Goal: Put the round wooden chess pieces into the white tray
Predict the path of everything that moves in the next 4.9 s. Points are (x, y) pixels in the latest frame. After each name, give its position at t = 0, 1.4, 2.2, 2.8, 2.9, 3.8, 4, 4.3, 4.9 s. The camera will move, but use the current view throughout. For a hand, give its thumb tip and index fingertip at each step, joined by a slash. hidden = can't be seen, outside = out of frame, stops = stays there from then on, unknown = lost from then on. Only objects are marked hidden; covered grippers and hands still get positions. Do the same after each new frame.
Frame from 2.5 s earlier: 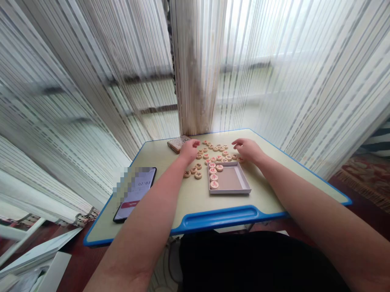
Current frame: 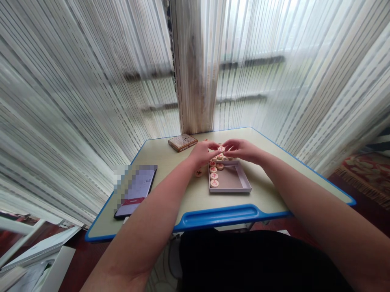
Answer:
round wooden chess piece: (221, 149) (219, 162) stops
left hand: (222, 152)/(221, 149) (211, 156)/(216, 154) (210, 155)/(215, 154) (210, 155)/(215, 155) (209, 153)/(214, 153) (208, 149)/(210, 147) (207, 146)/(210, 146) (202, 146)/(206, 143) (206, 141)/(209, 139)
right hand: (223, 155)/(222, 149) (220, 166)/(222, 161) (221, 169)/(221, 163) (223, 155)/(223, 155) (225, 150)/(225, 151) (227, 146)/(224, 145) (225, 147)/(222, 147) (225, 146)/(222, 147) (227, 144)/(224, 146)

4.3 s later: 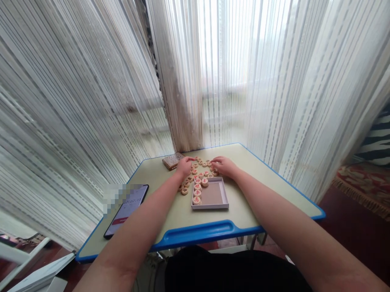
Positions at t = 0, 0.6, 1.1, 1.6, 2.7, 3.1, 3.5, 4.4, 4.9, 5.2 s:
round wooden chess piece: hidden hidden hidden hidden hidden hidden (201, 167) (208, 158) (209, 157) (207, 161)
left hand: (191, 163)/(195, 160) (195, 158)/(199, 156) (202, 160)/(202, 162) (201, 161)/(200, 164) (203, 165)/(204, 164) (206, 168)/(204, 168) (204, 167)/(202, 163) (211, 155)/(212, 161) (209, 153)/(213, 157) (205, 157)/(209, 160)

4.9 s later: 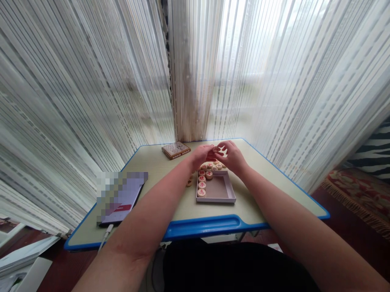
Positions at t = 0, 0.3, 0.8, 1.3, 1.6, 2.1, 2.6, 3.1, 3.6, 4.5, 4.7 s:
round wooden chess piece: (216, 150) (213, 154) (210, 155) (210, 157) (211, 171) (211, 182) stops
left hand: (216, 145)/(220, 150) (211, 149)/(216, 153) (212, 156)/(209, 154) (208, 154)/(207, 154) (200, 158)/(201, 160) (199, 164)/(201, 166) (200, 166)/(201, 169) (200, 167)/(201, 170) (200, 167)/(201, 170) (200, 162)/(202, 161) (195, 164)/(199, 163)
right hand: (216, 153)/(218, 149) (216, 156)/(215, 152) (211, 162)/(210, 154) (212, 159)/(210, 156) (212, 174)/(208, 170) (210, 185)/(211, 184) (209, 184)/(209, 184) (209, 183)/(209, 184) (209, 182)/(210, 184) (221, 169)/(215, 171) (223, 163)/(214, 164)

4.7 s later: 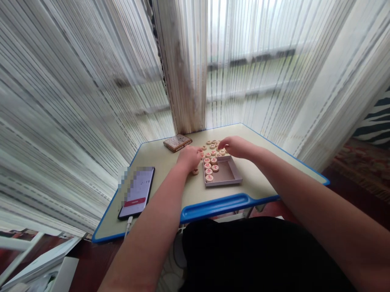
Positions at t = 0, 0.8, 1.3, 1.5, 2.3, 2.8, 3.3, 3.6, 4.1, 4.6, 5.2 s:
round wooden chess piece: hidden (216, 152) (218, 152) (217, 149) (219, 143) (213, 149) (217, 154) (216, 163) (215, 166) stops
left hand: (199, 153)/(202, 152) (195, 155)/(201, 153) (197, 154)/(203, 153) (196, 155)/(203, 153) (197, 154)/(204, 152) (210, 154)/(210, 151) (216, 155)/(215, 150) (207, 151)/(210, 150) (206, 152)/(209, 153) (196, 157)/(202, 153) (201, 155)/(203, 155)
right hand: (226, 149)/(217, 152) (218, 150)/(215, 153) (218, 151)/(215, 149) (216, 150)/(213, 146) (218, 147)/(214, 141) (212, 153)/(211, 148) (218, 155)/(217, 151) (216, 167)/(215, 163) (215, 167)/(212, 163) (216, 167)/(214, 162) (227, 163)/(221, 162)

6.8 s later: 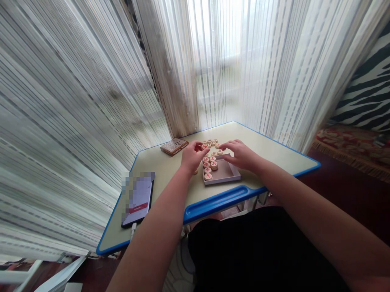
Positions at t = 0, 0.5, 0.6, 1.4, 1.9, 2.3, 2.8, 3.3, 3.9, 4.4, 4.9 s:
round wooden chess piece: (202, 149) (214, 152) (214, 153) (219, 150) (218, 163) (217, 171) stops
left hand: (209, 149)/(204, 145) (222, 155)/(213, 154) (223, 155)/(214, 154) (220, 154)/(214, 150) (208, 154)/(211, 153) (206, 154)/(209, 155) (204, 153)/(207, 155) (204, 154)/(207, 156) (198, 156)/(206, 152) stops
right hand: (223, 155)/(218, 150) (218, 156)/(215, 150) (218, 156)/(216, 153) (219, 153)/(217, 147) (220, 168)/(216, 163) (219, 175)/(216, 170) (218, 175)/(218, 171) (218, 173)/(217, 172) (230, 148)/(223, 149) (217, 145)/(216, 145) (219, 142)/(219, 142)

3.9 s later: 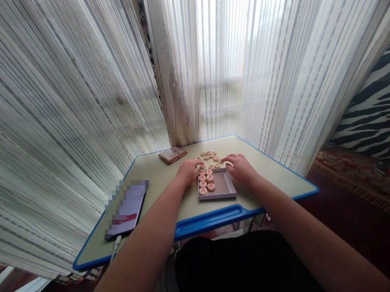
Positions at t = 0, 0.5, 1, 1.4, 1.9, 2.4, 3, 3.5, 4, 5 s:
round wooden chess piece: (216, 159) (215, 158) (218, 154) (211, 159) (211, 179) (211, 183) stops
right hand: (228, 163)/(220, 162) (215, 158)/(214, 158) (217, 155)/(217, 155) (210, 160)/(210, 160) (210, 180)/(209, 179) (212, 187)/(212, 189) (212, 187)/(214, 188) (214, 186)/(213, 186) (214, 186)/(214, 187) (214, 183)/(213, 185)

